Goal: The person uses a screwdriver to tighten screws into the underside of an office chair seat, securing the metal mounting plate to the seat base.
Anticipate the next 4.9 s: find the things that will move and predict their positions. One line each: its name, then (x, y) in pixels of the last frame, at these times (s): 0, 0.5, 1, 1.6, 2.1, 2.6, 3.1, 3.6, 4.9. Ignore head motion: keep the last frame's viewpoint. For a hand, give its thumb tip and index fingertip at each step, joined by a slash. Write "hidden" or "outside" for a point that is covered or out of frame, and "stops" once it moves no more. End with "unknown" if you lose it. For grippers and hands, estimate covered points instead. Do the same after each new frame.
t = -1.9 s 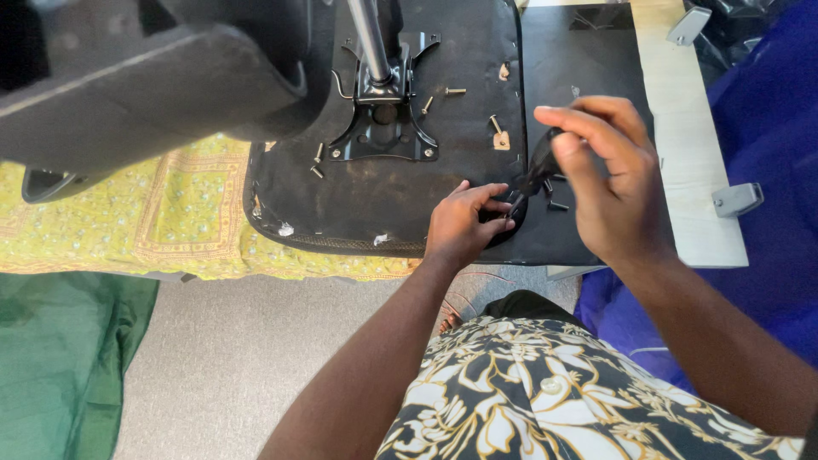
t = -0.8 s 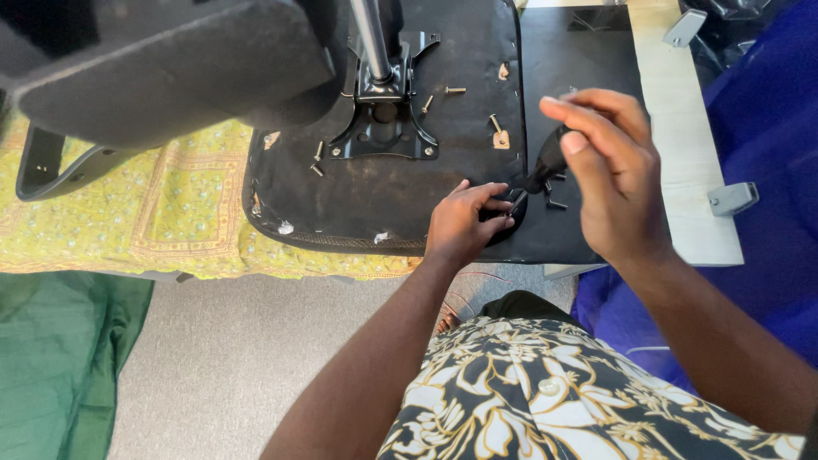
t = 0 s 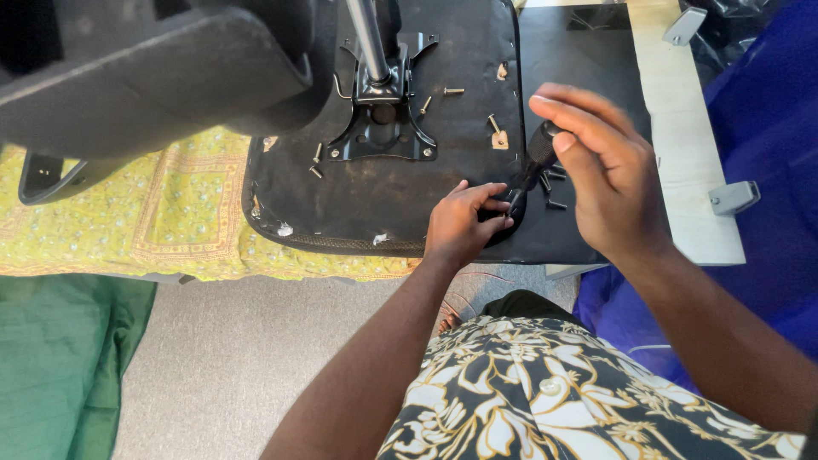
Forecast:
right hand: (565, 147)/(547, 117) (541, 137)/(536, 106) (555, 142)/(545, 113) (539, 143)/(539, 113) (545, 146)/(546, 119) (572, 139)/(558, 104) (540, 144)/(541, 115) (543, 136)/(542, 108) (555, 144)/(555, 112)

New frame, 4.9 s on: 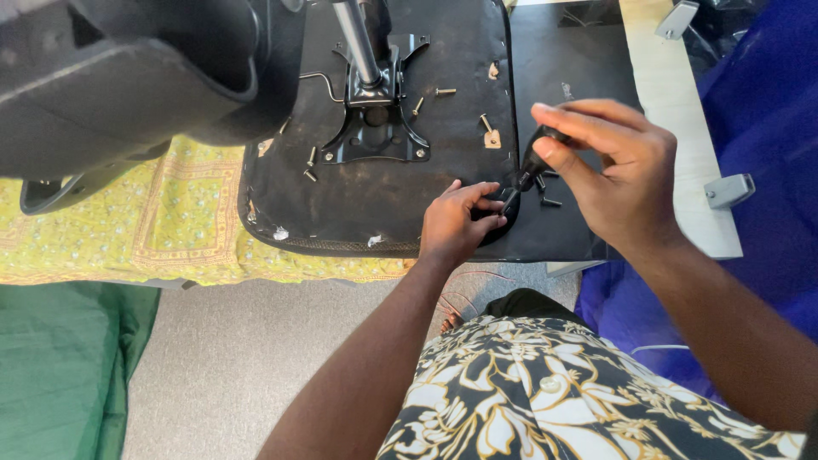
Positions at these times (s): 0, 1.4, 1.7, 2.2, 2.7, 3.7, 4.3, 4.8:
black-handled screwdriver: (530, 166) (516, 164) (525, 160) (514, 169) (520, 166) (525, 165) (525, 169) (510, 173)
right hand: (541, 142)/(539, 111) (531, 146)/(521, 108) (547, 141)/(533, 108) (516, 145)/(511, 116) (524, 126)/(521, 106) (540, 150)/(536, 119) (522, 141)/(527, 113) (507, 141)/(507, 117)

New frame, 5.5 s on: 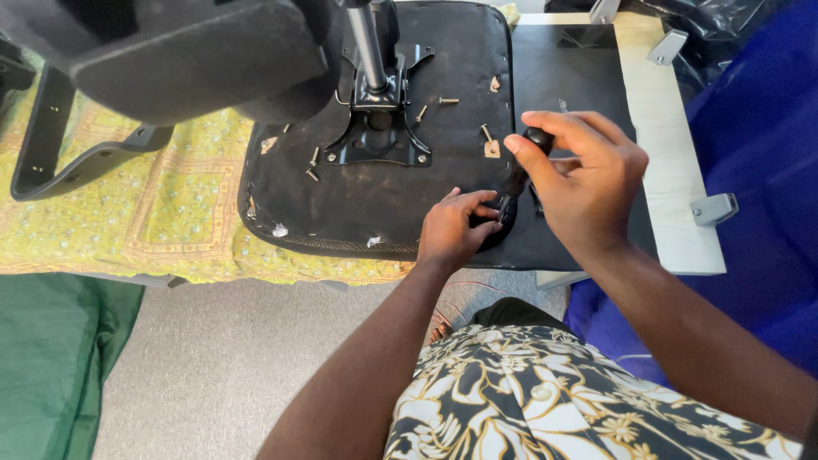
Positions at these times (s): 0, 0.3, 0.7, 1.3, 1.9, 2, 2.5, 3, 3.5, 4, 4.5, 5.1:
black-handled screwdriver: (520, 172) (521, 166) (522, 168) (520, 164) (531, 158) (528, 156) (528, 170) (526, 155) (520, 106) (500, 128) (519, 131) (513, 140)
left hand: (497, 222)/(495, 194) (497, 223)/(494, 194) (496, 223)/(493, 195) (496, 224)/(494, 195) (498, 224)/(495, 193) (498, 224)/(495, 192) (497, 225)/(495, 192) (496, 223)/(495, 190) (493, 223)/(501, 176) (492, 220)/(506, 198) (491, 176)/(489, 159) (493, 149)/(486, 141)
right hand: (515, 138)/(529, 115) (538, 141)/(519, 112) (519, 138)/(523, 118) (530, 139)/(519, 117) (537, 121)/(540, 100) (547, 134)/(536, 110) (522, 126)/(531, 100) (514, 127)/(525, 111) (494, 109)/(506, 95) (492, 138)/(494, 133) (498, 143)/(501, 132) (501, 146)/(494, 136)

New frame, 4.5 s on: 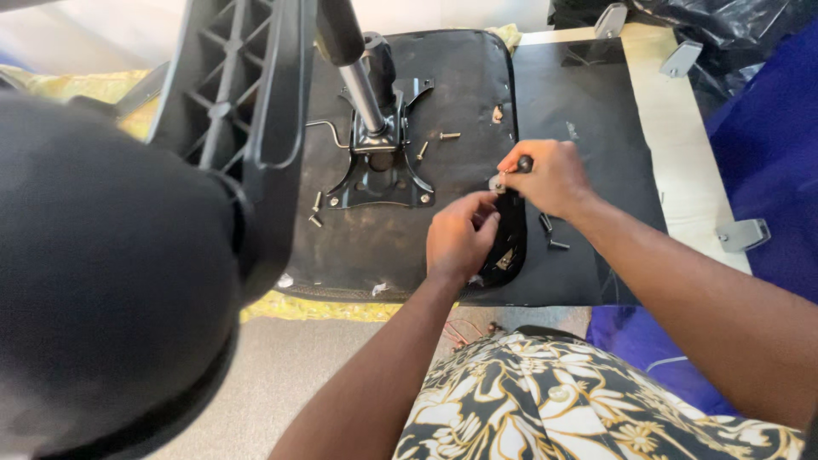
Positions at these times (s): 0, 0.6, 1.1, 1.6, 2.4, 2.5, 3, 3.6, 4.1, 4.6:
black-handled screwdriver: (524, 165) (519, 177) (565, 127) (543, 100) (534, 109) (528, 102) (519, 107) (518, 100) (515, 87) (518, 87)
left hand: (497, 216)/(494, 199) (498, 186)/(491, 178) (504, 185)/(496, 188) stops
right hand: (503, 179)/(506, 166) (506, 184)/(498, 173) (540, 104)/(527, 76) (535, 78)/(538, 50) (523, 89)/(516, 48) (530, 87)/(515, 50) (499, 104)/(492, 67) (494, 103)/(483, 70) (502, 77)/(484, 48) (507, 75)/(485, 47)

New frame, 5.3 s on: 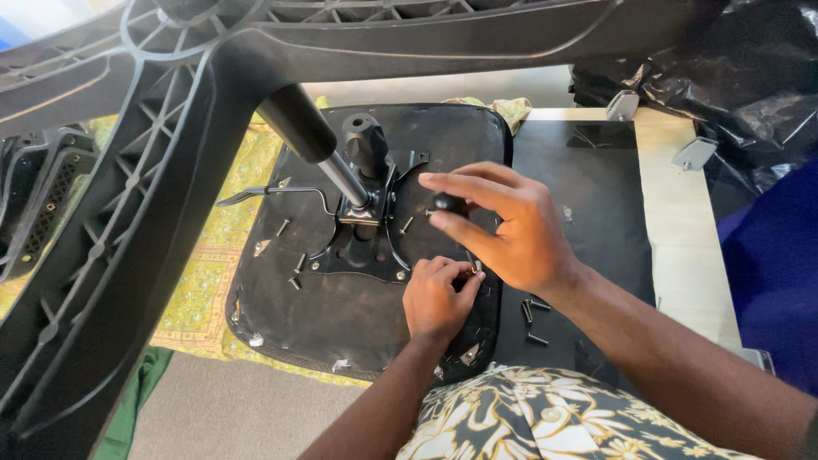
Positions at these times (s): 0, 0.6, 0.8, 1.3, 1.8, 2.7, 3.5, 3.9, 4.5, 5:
black-handled screwdriver: (454, 215) (459, 208) (457, 200) (449, 218) (450, 235) (464, 238) (462, 229) (452, 235) (454, 232) (442, 235)
left hand: (481, 276)/(470, 271) (483, 285)/(467, 254) (453, 281)/(413, 225) (475, 215)/(444, 196) (451, 227)/(457, 200) (481, 224)/(471, 203) (490, 223)/(460, 205) (476, 221)/(460, 210) (476, 222)/(453, 204) (475, 210)/(449, 215)
right hand: (443, 219)/(429, 183) (447, 212)/(433, 182) (454, 204)/(438, 178) (447, 231)/(442, 156) (483, 289)/(498, 251) (468, 342)/(470, 325) (467, 337)/(464, 316) (466, 337)/(467, 320) (466, 337)/(467, 319) (466, 336)/(471, 326)

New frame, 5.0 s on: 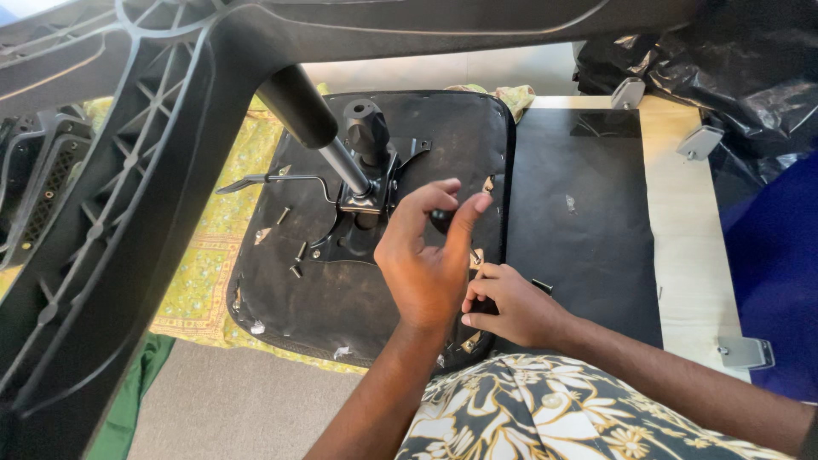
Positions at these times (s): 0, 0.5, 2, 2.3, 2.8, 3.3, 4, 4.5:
black-handled screwdriver: (446, 221) (462, 215) (455, 213) (450, 225) (469, 218) (461, 210) (443, 220) (462, 218)
left hand: (479, 195)/(452, 201) (457, 199)/(447, 174) (472, 204)/(455, 187) (489, 207)/(446, 214) (487, 209)/(458, 190) (484, 213)/(443, 190) (474, 198)/(450, 198) (467, 201)/(453, 184)

